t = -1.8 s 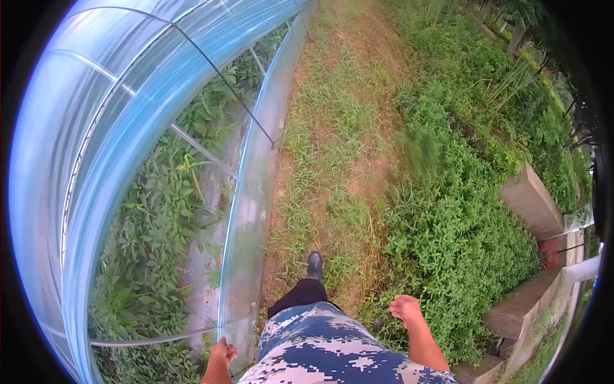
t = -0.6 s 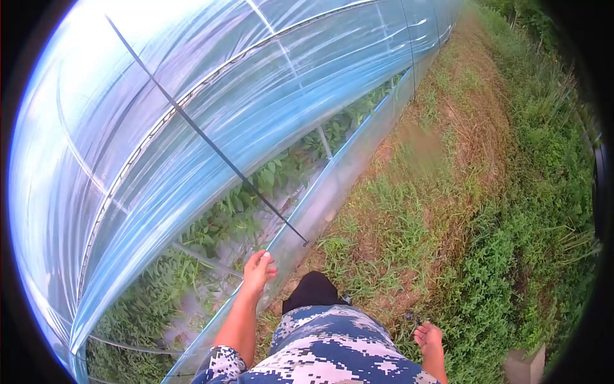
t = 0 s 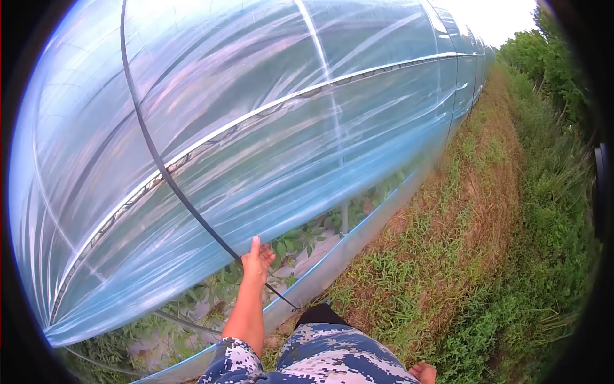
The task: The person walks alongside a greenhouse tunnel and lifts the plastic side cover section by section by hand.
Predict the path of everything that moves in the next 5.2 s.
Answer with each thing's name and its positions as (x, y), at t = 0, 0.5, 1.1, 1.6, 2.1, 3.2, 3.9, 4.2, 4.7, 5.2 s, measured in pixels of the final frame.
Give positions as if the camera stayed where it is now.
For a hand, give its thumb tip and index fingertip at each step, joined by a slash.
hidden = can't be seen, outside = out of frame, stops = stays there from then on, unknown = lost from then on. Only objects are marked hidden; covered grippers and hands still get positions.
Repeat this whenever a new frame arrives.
blue translucent plastic greenhouse side cover: (259, 202) (246, 161) (275, 86) (350, 96) (350, 96) (350, 96) (350, 96) (350, 96) (465, 64) (451, 49)
left hand: (255, 237)/(261, 241) (206, 152)/(216, 148) (172, 103)/(174, 98) (425, 118)/(404, 103) (393, 258)/(387, 264) (472, 128)/(468, 131) (477, 107)/(471, 108) (465, 98)/(462, 103) (466, 65)/(465, 66) (443, 35)/(444, 35)
right hand: (425, 365)/(421, 364) (440, 330)/(435, 330) (441, 328)/(437, 329) (462, 320)/(458, 321) (490, 296)/(487, 298) (506, 209)/(504, 211) (518, 174)/(516, 176) (512, 153)/(511, 155) (507, 140)/(505, 142) (505, 133)/(504, 136)

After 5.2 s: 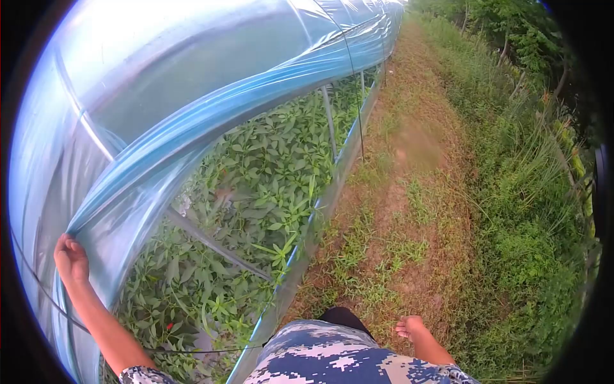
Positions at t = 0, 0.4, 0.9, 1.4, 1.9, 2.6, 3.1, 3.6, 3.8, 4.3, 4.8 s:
blue translucent plastic greenhouse side cover: (163, 149) (193, 125) (277, 103) (264, 120) (264, 120) (264, 120) (356, 45) (344, 20) (336, 21) (359, 24) (374, 24)
left hand: (62, 235)/(63, 235) (64, 245)/(67, 244) (201, 180)/(167, 196) (347, 91)/(334, 83) (377, 85)/(372, 84) (366, 72)/(365, 78) (354, 45)/(353, 49) (343, 10)/(344, 11) (325, 11)/(326, 12) (364, 21)/(357, 20) (385, 42)/(382, 42)
right hand: (402, 318)/(400, 320) (423, 311)/(419, 313) (436, 260)/(433, 262) (430, 198)/(428, 201) (437, 173)/(435, 176) (431, 103)/(430, 105) (433, 103)/(433, 106) (418, 88)/(418, 91) (422, 95)/(422, 97) (419, 91)/(419, 93) (428, 85)/(428, 86)

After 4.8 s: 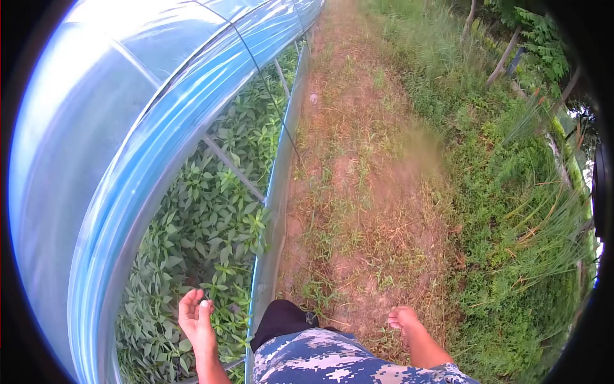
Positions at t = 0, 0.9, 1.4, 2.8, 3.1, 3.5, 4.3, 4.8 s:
blue translucent plastic greenhouse side cover: (139, 168) (139, 168) (139, 168) (252, 7) (243, 20) stops
left hand: (204, 303)/(195, 292) (264, 104)/(263, 106) (278, 63)/(276, 71) (222, 5)/(220, 6) (286, 0)/(280, 1) (309, 20)/(304, 22) (308, 17)/(306, 20) (311, 8)/(308, 11)
right hand: (394, 309)/(392, 310) (378, 205)/(377, 209) (402, 138)/(400, 142) (365, 69)/(365, 72) (373, 77)/(372, 79) (380, 64)/(379, 66) (363, 41)/(362, 43) (357, 29)/(356, 30)

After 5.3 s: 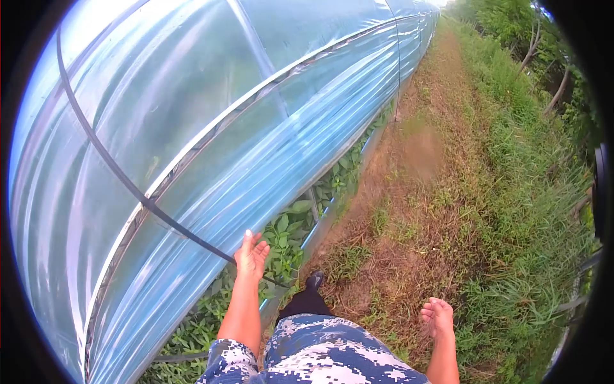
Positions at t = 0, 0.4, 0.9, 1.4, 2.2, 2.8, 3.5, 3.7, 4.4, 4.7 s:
blue translucent plastic greenhouse side cover: (235, 197) (240, 156) (248, 62) (315, 56) (294, 95) (294, 95) (294, 95) (294, 95) (408, 15) (391, 9)
left hand: (247, 232)/(253, 234) (208, 178)/(207, 177) (120, 98)/(127, 99) (257, 77)/(239, 73) (405, 72)/(403, 69) (428, 56)/(426, 55) (418, 54)/(415, 58) (407, 51)/(405, 55) (405, 11)/(403, 12) outside
right hand: (433, 301)/(431, 300) (431, 267)/(428, 268) (425, 247)/(423, 249) (436, 217)/(433, 220) (463, 159)/(461, 162) (460, 141)/(458, 142) (470, 104)/(469, 105) (467, 95)/(466, 97) (456, 84)/(456, 86) (455, 81)/(454, 83)

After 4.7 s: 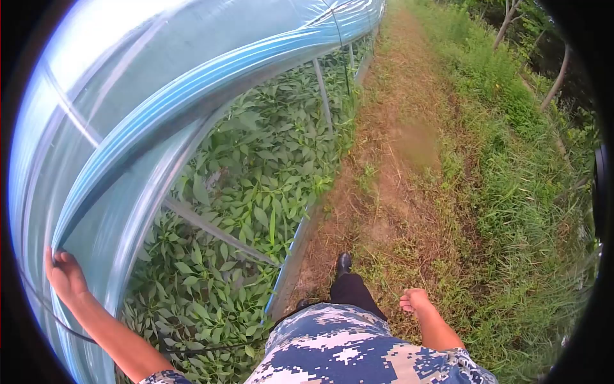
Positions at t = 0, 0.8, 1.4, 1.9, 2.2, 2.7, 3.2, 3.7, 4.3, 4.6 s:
blue translucent plastic greenhouse side cover: (139, 134) (264, 89) (264, 89) (264, 89) (264, 89) (264, 89) (343, 16) outside (345, 3) (294, 52)
left hand: (48, 248)/(51, 247) (341, 124)/(332, 122) (346, 75)/(343, 77) (368, 59)/(367, 61) (377, 47)/(373, 49) (360, 45)/(357, 50) (339, 17)/(337, 20) outside outside (361, 1)/(355, 0)
right hand: (407, 293)/(405, 294) (434, 233)/(432, 235) (431, 186)/(432, 191) (429, 168)/(430, 174) (434, 134)/(434, 139) (424, 76)/(425, 79) (417, 73)/(416, 75) (410, 68)/(409, 71) (418, 69)/(417, 71) (420, 64)/(419, 66)

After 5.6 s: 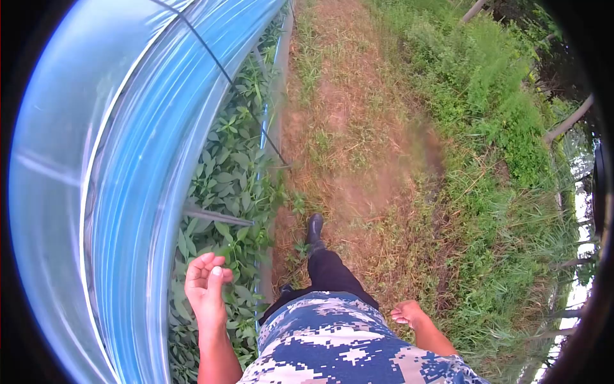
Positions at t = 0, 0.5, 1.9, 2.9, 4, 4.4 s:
blue translucent plastic greenhouse side cover: (149, 158) (149, 158) outside outside stops
right hand: (396, 305)/(394, 308) (426, 233)/(423, 236) (370, 60)/(369, 63) (342, 6)/(342, 8) (358, 5)/(357, 6) outside/(360, 1)

